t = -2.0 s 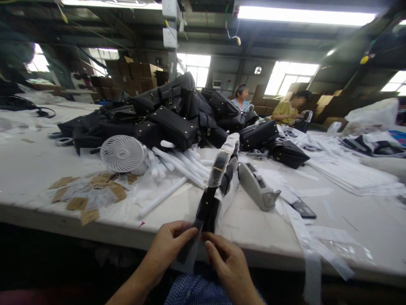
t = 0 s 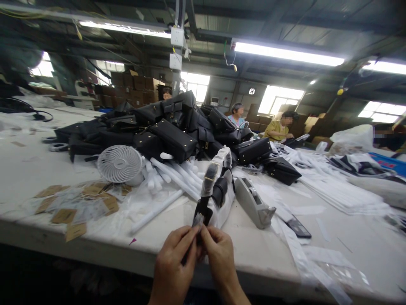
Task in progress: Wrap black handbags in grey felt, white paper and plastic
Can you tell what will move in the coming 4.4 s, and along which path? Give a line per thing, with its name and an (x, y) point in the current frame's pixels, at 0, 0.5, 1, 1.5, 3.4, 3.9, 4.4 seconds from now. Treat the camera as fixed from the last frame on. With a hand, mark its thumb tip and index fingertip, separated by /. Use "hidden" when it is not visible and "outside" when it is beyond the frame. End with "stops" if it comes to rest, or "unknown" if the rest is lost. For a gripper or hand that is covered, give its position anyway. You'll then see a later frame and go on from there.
small clear plastic sheet: (197, 225) (197, 233) (193, 236) (198, 232) hidden hidden (198, 228)
left hand: (193, 240)/(200, 227) (196, 259)/(205, 243) (199, 238)/(193, 231) (200, 241)/(199, 229) unknown
right hand: (199, 225)/(197, 243) (205, 228)/(204, 251) (203, 229)/(200, 246) (207, 233)/(202, 246) (279, 209)/(275, 217) (259, 231)/(254, 236) (206, 250)/(203, 251)

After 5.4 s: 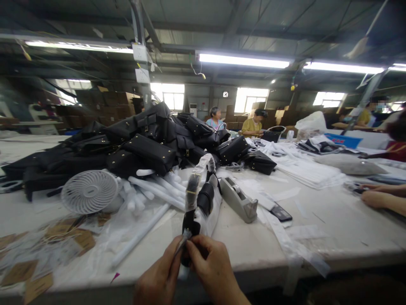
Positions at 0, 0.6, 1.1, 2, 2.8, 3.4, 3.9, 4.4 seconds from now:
small clear plastic sheet: (182, 242) (183, 242) (184, 242) (184, 244) (180, 251) (183, 247) (184, 251) (182, 256)
left hand: (178, 258)/(180, 238) (178, 253)/(183, 237) (182, 249)/(184, 237) (181, 252)/(184, 238) (178, 261)/(169, 235) (179, 268)/(182, 242) (185, 253)/(186, 251) (191, 258)/(171, 230)
right hand: (187, 242)/(183, 253) (187, 245)/(192, 241) (190, 246)/(187, 246) (196, 254)/(199, 259) (190, 250)/(191, 249) (185, 254)/(186, 250) (200, 253)/(198, 261) (228, 190)/(226, 183)

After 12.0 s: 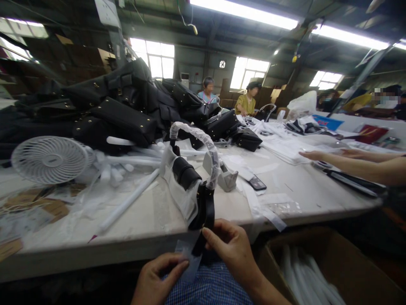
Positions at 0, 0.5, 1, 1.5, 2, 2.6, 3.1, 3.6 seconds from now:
black handbag wrapped in white paper: (188, 183) (187, 183) (189, 178) (191, 176) (186, 177) (181, 177) stops
small clear plastic sheet: (188, 258) (198, 251) (205, 234) (204, 235) (197, 238) (189, 237) (191, 224) (181, 229)
left hand: (187, 262)/(187, 263) (200, 245)/(200, 243) (205, 212)/(203, 209) (201, 209)/(196, 204) (197, 213)/(193, 212) (189, 218)/(185, 214) (192, 230)/(187, 218) (183, 214)/(179, 212)
right hand: (203, 230)/(204, 236) (212, 229)/(205, 226) (215, 218)/(210, 216) (209, 205)/(206, 212) (201, 209)/(198, 216) (193, 212)/(193, 222) (191, 214)/(191, 224) (190, 213)/(190, 223)

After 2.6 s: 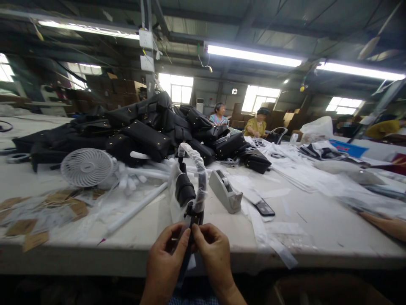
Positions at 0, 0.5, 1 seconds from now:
small clear plastic sheet: (187, 251) (190, 237) (181, 242)
left hand: (189, 231)/(186, 227) (190, 243)/(187, 232) (184, 227)/(181, 225)

